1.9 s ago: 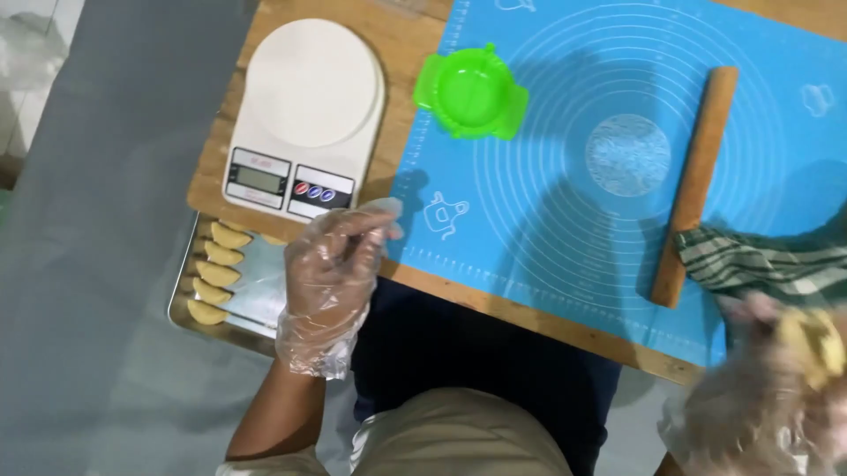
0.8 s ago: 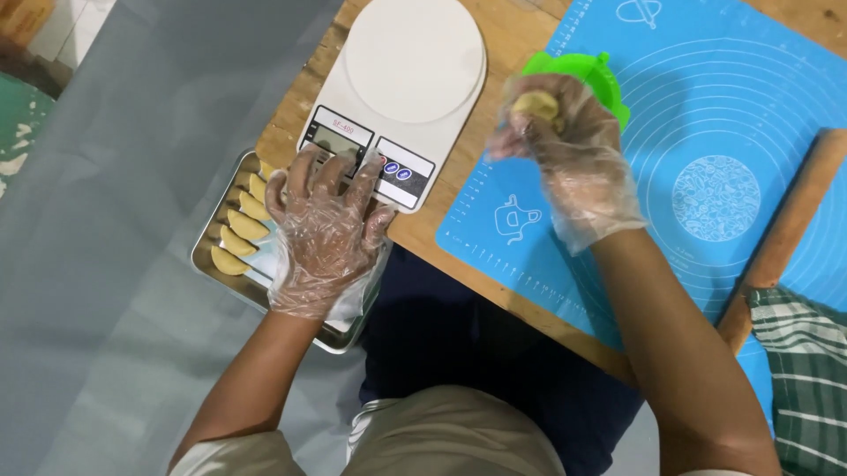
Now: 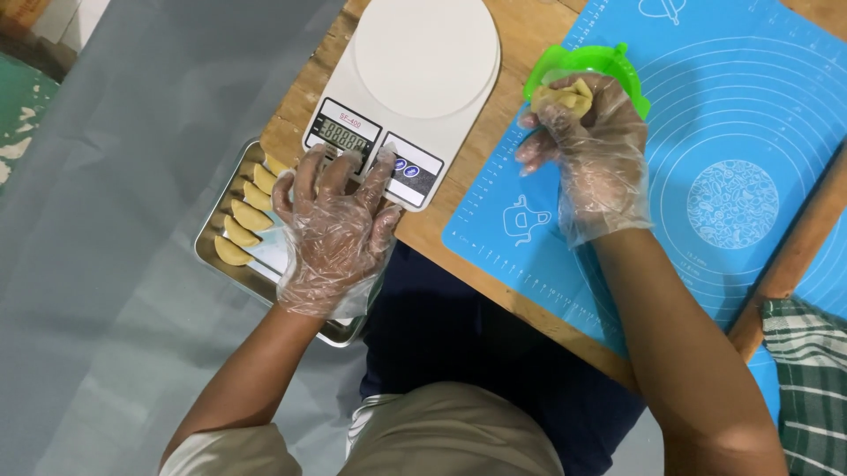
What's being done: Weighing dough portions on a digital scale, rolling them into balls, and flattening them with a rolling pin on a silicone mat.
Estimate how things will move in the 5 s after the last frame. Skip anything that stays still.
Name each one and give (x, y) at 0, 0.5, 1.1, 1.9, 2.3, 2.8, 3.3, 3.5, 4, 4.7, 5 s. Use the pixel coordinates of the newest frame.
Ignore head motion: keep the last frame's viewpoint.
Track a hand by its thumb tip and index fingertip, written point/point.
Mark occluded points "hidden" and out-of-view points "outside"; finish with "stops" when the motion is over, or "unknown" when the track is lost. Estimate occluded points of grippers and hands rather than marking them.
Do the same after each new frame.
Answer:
pale yellow dough portion: (564, 98) (548, 84) (568, 89) (433, 25) (433, 25) (433, 25) (432, 26) (448, 73) (439, 182) (437, 207) (443, 200)
left hand: (391, 202)/(387, 151) (398, 305)/(420, 282) (471, 302)/(479, 285) (468, 293)/(471, 283) (466, 291)/(472, 285) (468, 294)/(473, 282) (449, 311)/(468, 295) (399, 308)/(405, 277) (440, 197)/(426, 159) (455, 210)/(418, 174) (456, 204)/(430, 174)
right hand: (540, 100)/(552, 90) (553, 109)/(562, 58) (554, 98)/(575, 80) outside (558, 9)/(547, 7) (457, 24)/(478, 25) (449, 31)/(440, 3) (459, 74)/(453, 46) (446, 211)/(446, 162) (446, 210)/(443, 179) (467, 190)/(458, 172)

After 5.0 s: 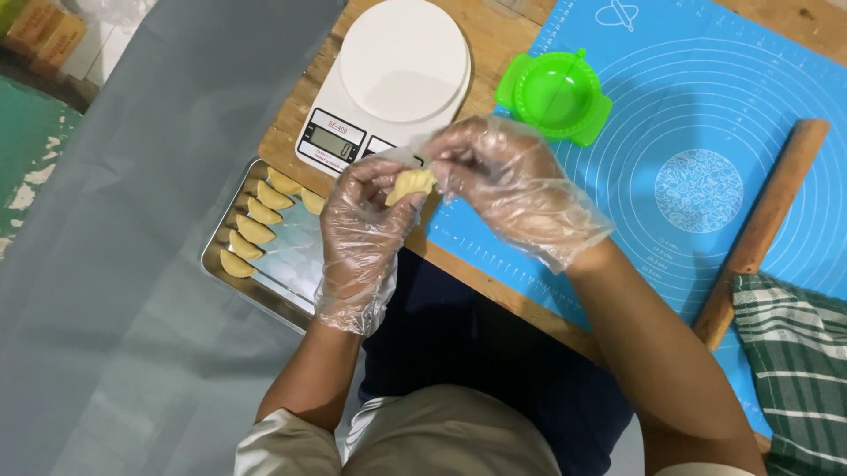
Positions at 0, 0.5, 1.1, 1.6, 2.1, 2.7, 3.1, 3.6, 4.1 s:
pale yellow dough portion: (412, 184) (420, 183) (415, 185) (364, 91) (400, 54) (400, 54) (400, 54) (401, 40) hidden
left hand: (426, 189)/(400, 162) (432, 186)/(411, 172) (420, 187)/(408, 181) (375, 87)/(359, 79) unknown
right hand: (430, 172)/(421, 155) (444, 169)/(428, 153) (436, 172)/(425, 160) (563, 52)/(571, 48) (624, 6)/(655, 13) outside outside (637, 19)/(645, 21) (629, 10)/(632, 27)

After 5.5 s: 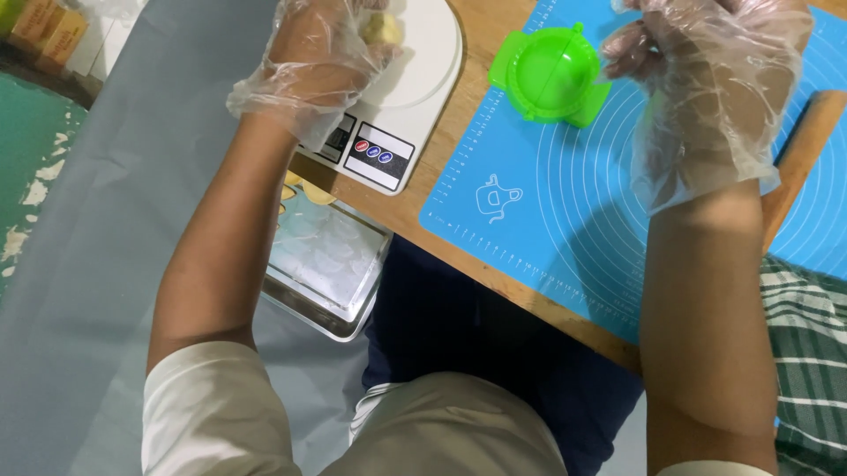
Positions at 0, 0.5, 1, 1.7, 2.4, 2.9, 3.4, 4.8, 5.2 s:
pale yellow dough portion: (383, 29) (524, 40) stops
green checked cloth: (810, 360) (810, 360) (810, 360) (810, 360) outside outside outside outside outside
left hand: (393, 41)/(375, 16) outside (332, 6)/outside (757, 347)/(740, 313) outside outside outside outside outside
right hand: outside/(646, 4) (682, 12)/outside (734, 152)/outside (725, 427)/(741, 417) outside outside/(806, 455) outside outside outside

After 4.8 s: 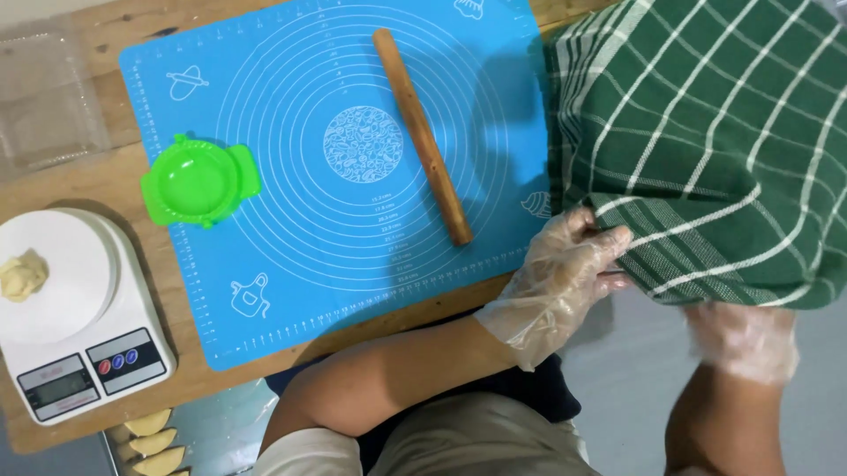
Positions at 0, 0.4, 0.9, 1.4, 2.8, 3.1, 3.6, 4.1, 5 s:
pale yellow dough portion: (23, 276) (23, 276) (23, 276) (36, 295) (359, 98) (346, 103) (352, 106) (354, 104) (345, 113)
green checked cloth: (708, 148) (661, 169) stops
wooden rolling pin: (422, 138) (422, 138) (424, 111) (537, 87) stops
left hand: (627, 231)/(619, 219) (591, 300)/(597, 297) (328, 321)/(354, 294) (45, 297)/outside (354, 108)/(358, 98) (354, 111)/(349, 99) (357, 117)/(346, 107) (359, 117)/(354, 100) (350, 113)/(348, 100)
right hand: (735, 250)/(759, 227) (645, 351)/(668, 335) (429, 203)/(423, 178) (459, 160)/(450, 135) (346, 118)/(348, 95) (348, 130)/(351, 80) (358, 120)/(362, 102) (359, 127)/(355, 106) (342, 137)/(341, 91)

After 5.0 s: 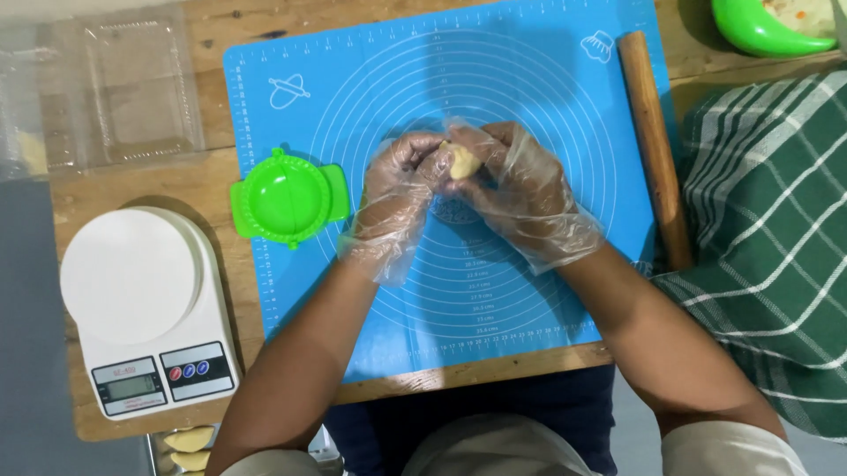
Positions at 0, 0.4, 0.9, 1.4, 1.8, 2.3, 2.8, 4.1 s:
left hand: (454, 151)/(452, 135) (463, 160)/(460, 144) (480, 175)/(463, 135) (475, 167)/(464, 144) (471, 160)/(451, 132) (474, 167)/(460, 141) (475, 161)/(461, 140) (451, 156)/(449, 150)
right hand: (446, 179)/(455, 132) (469, 164)/(470, 144) (466, 162)/(477, 145) (467, 151)/(472, 145) (466, 155)/(477, 146) (461, 153)/(474, 145) (472, 150)/(482, 135) (454, 163)/(448, 142)

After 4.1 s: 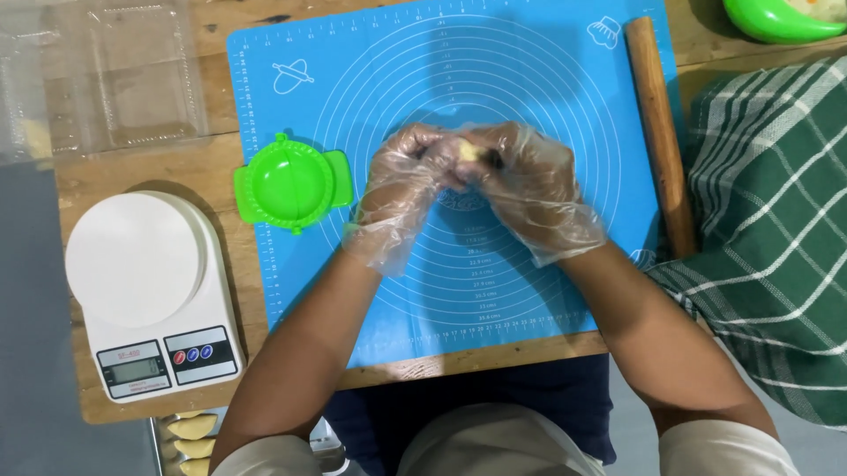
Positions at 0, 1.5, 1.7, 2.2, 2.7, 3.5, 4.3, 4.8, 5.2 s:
right hand: (456, 148)/(451, 127) (459, 147)/(455, 143) (466, 146)/(462, 136) (456, 154)/(460, 129) (456, 160)/(458, 132) (474, 149)/(474, 140) (474, 156)/(473, 151) (458, 154)/(464, 135) (464, 146)/(465, 144)

